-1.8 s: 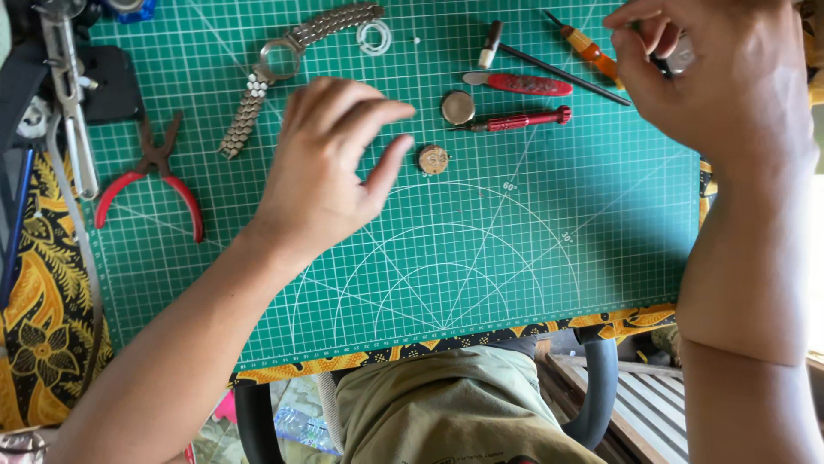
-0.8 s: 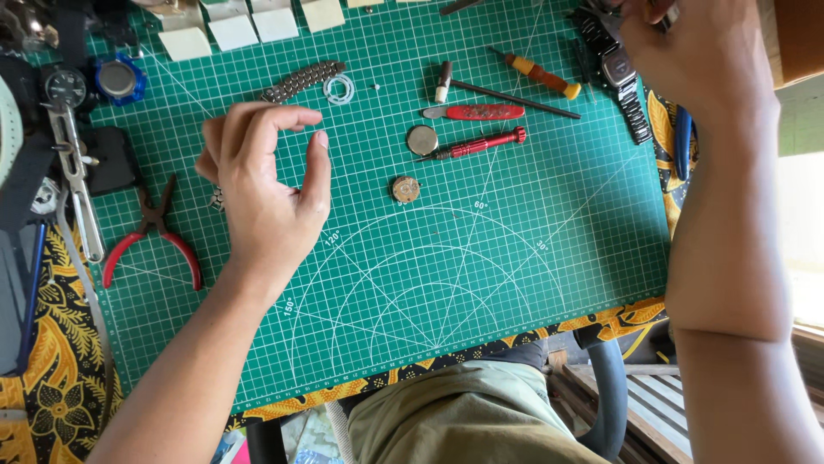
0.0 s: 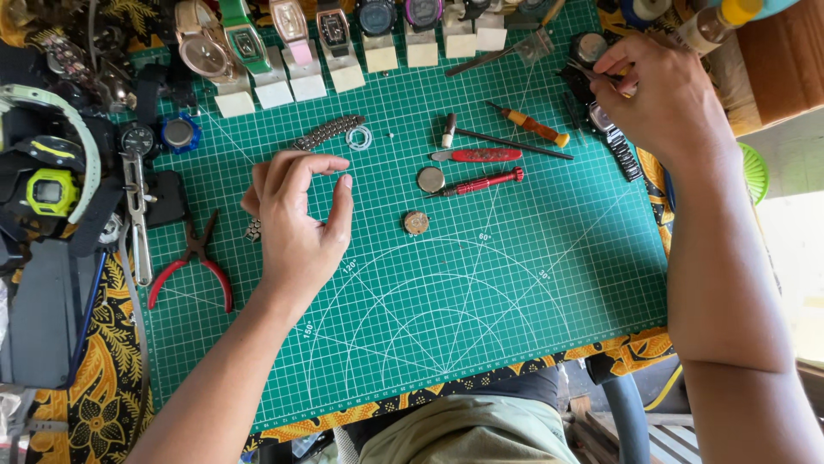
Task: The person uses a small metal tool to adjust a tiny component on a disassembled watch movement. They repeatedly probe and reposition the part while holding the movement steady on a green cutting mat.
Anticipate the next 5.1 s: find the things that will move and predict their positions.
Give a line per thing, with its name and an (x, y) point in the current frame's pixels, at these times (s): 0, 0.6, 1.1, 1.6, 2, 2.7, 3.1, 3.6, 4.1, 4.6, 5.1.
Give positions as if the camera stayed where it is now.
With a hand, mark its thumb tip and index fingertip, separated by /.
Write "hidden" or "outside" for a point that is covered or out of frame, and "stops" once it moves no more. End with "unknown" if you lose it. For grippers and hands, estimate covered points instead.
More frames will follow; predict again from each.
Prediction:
metal tweezers: hidden hidden hidden hidden hidden hidden hidden hidden hidden (567, 77) (536, 89)
green-gray tweezers: hidden hidden hidden (581, 45) (586, 42) (604, 52) (606, 57) (597, 21) (558, 95) hidden hidden
left hand: (347, 179)/(346, 174) (345, 183)/(347, 176) (347, 183)/(349, 178) (347, 183)/(349, 178) (349, 182)/(350, 179) (349, 183)/(350, 180) (351, 184)/(352, 183) stops
right hand: (600, 83)/(601, 71) (591, 79)/(593, 67) (598, 63)/(599, 35) (577, 63)/(577, 35) (605, 25)/(625, 20) (650, 10)/(658, 12) (640, 19)/(648, 22) (612, 31)/(620, 22) (590, 61)/(603, 41) (550, 97)/(568, 89) (540, 99)/(550, 82)

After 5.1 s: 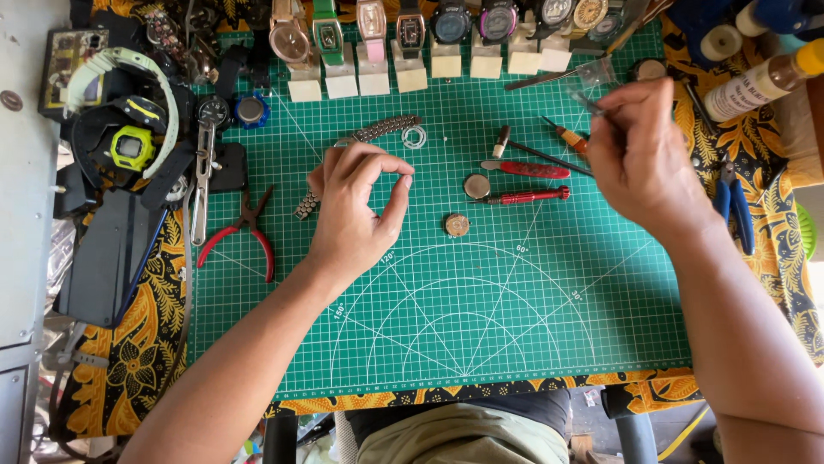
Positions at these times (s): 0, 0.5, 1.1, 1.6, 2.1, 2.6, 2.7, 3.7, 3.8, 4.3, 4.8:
metal tweezers: (597, 111) (520, 155) (544, 224) (522, 261) (510, 261) (504, 262) (504, 263) (511, 262) stops
left hand: (406, 181)/(408, 182) (417, 189)/(417, 190) (420, 191)/(420, 190) (420, 189)/(420, 191) (421, 191)/(421, 190) (421, 191)/(420, 191) (421, 192)/(420, 191) (429, 203)/(428, 203) stops
right hand: (600, 121)/(613, 106) (543, 173)/(540, 152) (527, 230)/(522, 222) (513, 266)/(515, 259) (505, 265)/(509, 257) (507, 261)/(512, 261) (507, 260)/(513, 260) (505, 265)/(509, 258) stops

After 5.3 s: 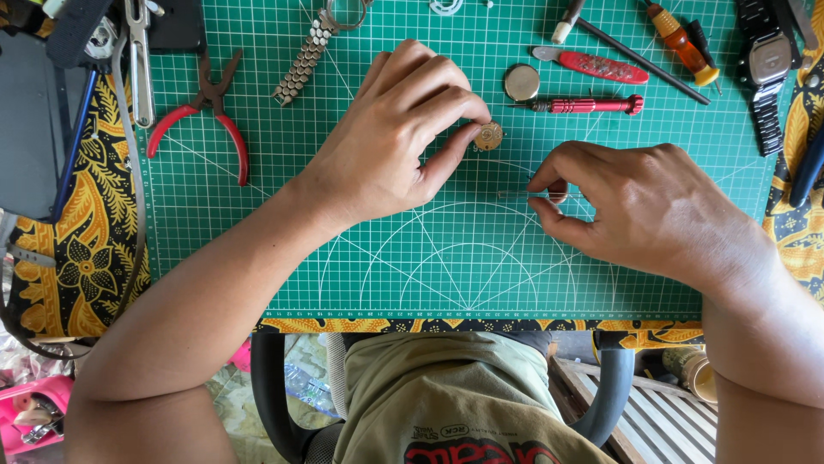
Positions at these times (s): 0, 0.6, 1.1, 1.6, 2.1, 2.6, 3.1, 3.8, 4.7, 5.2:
metal tweezers: (547, 195) (544, 198) (549, 194) (544, 200) (544, 200) (566, 174) (566, 167) (574, 151) (569, 143) (566, 140)
left hand: (486, 129)/(478, 123) (486, 130)/(477, 126) (484, 129)/(476, 126) (484, 130)/(478, 126) (486, 134)/(479, 128) (489, 238)/(489, 214) (487, 233)/(498, 208) (497, 168)/(499, 147) (496, 204)/(515, 181) (487, 217)/(499, 193)
right hand: (539, 200)/(549, 186) (533, 200)/(542, 195) (541, 198)/(549, 187) (536, 206)/(544, 195) (537, 201)/(546, 196) (561, 179)/(567, 170) (557, 175)/(567, 159) (563, 155)/(568, 136) (562, 150)/(568, 134) (561, 145)/(566, 128)

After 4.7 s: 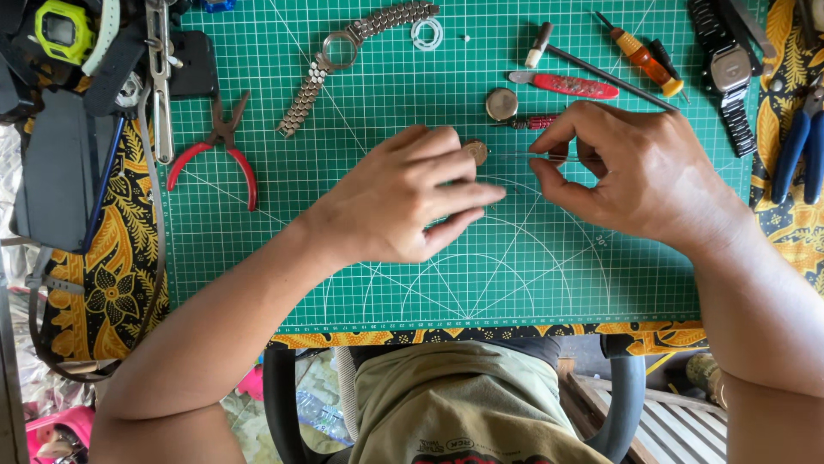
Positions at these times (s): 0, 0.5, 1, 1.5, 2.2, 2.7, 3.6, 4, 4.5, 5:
metal tweezers: (546, 156) (543, 153) (549, 169) (544, 207) (540, 207) (541, 198) (529, 191) (528, 193) stops
left hand: (483, 215)/(499, 193) (478, 229)/(487, 205) (480, 218)/(491, 201) (463, 221)/(476, 212) (464, 224)/(476, 213) (464, 219)/(484, 209) stops
right hand: (540, 162)/(544, 147) (539, 158)/(542, 142) (544, 172)/(546, 158) (538, 213)/(544, 203) (534, 211)/(541, 202) (537, 203)/(540, 194) (524, 197)/(525, 192) (523, 200)/(525, 195) (526, 202)/(523, 200) (520, 209)/(525, 201)

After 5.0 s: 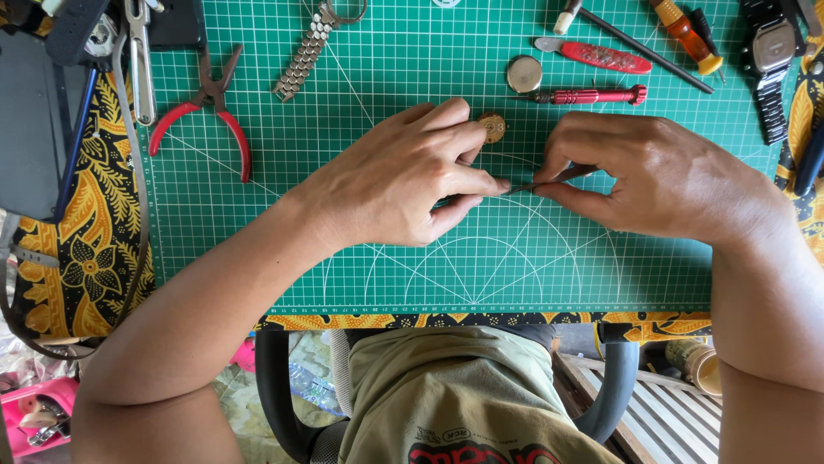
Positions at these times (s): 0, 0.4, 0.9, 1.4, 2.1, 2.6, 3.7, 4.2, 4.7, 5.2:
metal tweezers: (556, 179) (554, 180) (543, 183) (555, 155) (541, 133) (573, 112) (553, 128) (543, 132) stops
left hand: (480, 200)/(501, 189) (480, 199)/(503, 190) (482, 199)/(505, 191) (495, 173)/(511, 153) (507, 139)/(505, 134) (503, 124)/(490, 124) (504, 122)/(480, 127) (502, 117)/(464, 140) (499, 116)/(463, 142) (511, 129)/(486, 132)
right hand: (540, 192)/(546, 184) (539, 191)/(547, 184) (541, 188)/(540, 184) (547, 173)/(551, 162) (537, 146)/(544, 137) (557, 116)/(562, 104) (527, 130)/(541, 140) (527, 129)/(535, 144) (527, 130)/(529, 140) (528, 134)/(530, 135)

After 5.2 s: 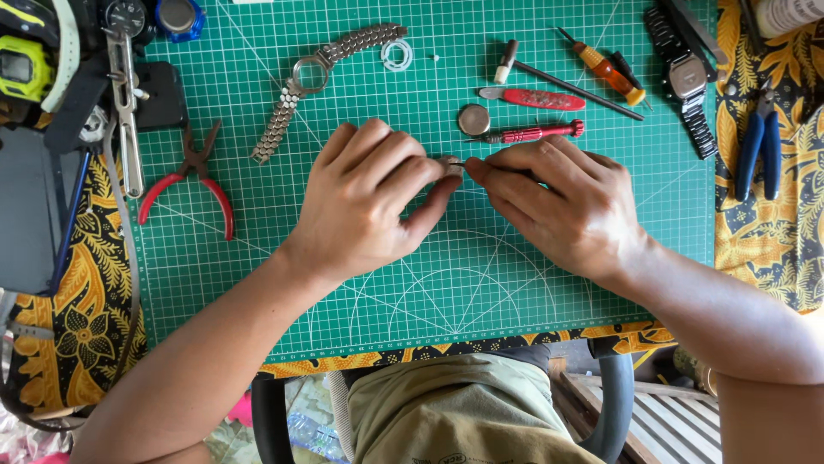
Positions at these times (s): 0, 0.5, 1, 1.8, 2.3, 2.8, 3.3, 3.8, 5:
metal tweezers: (489, 169) (488, 173) (487, 175) (482, 172) (480, 171) (485, 151) (487, 144) (498, 144) (495, 149)
left hand: (460, 171)/(438, 176) (460, 174)/(444, 167) (460, 184)/(454, 166) (456, 181)/(451, 170) (453, 183)/(451, 172) (428, 154)/(430, 141) (422, 142)/(423, 134) (418, 143)/(420, 139) (419, 146)/(417, 147)
right hand: (476, 172)/(477, 174) (479, 179)/(479, 178) (475, 186)/(476, 180) (472, 180)/(477, 180) (474, 174)/(480, 180) (477, 157)/(483, 164) (478, 158)/(486, 161) (489, 157)/(491, 159) (483, 158)/(488, 166)

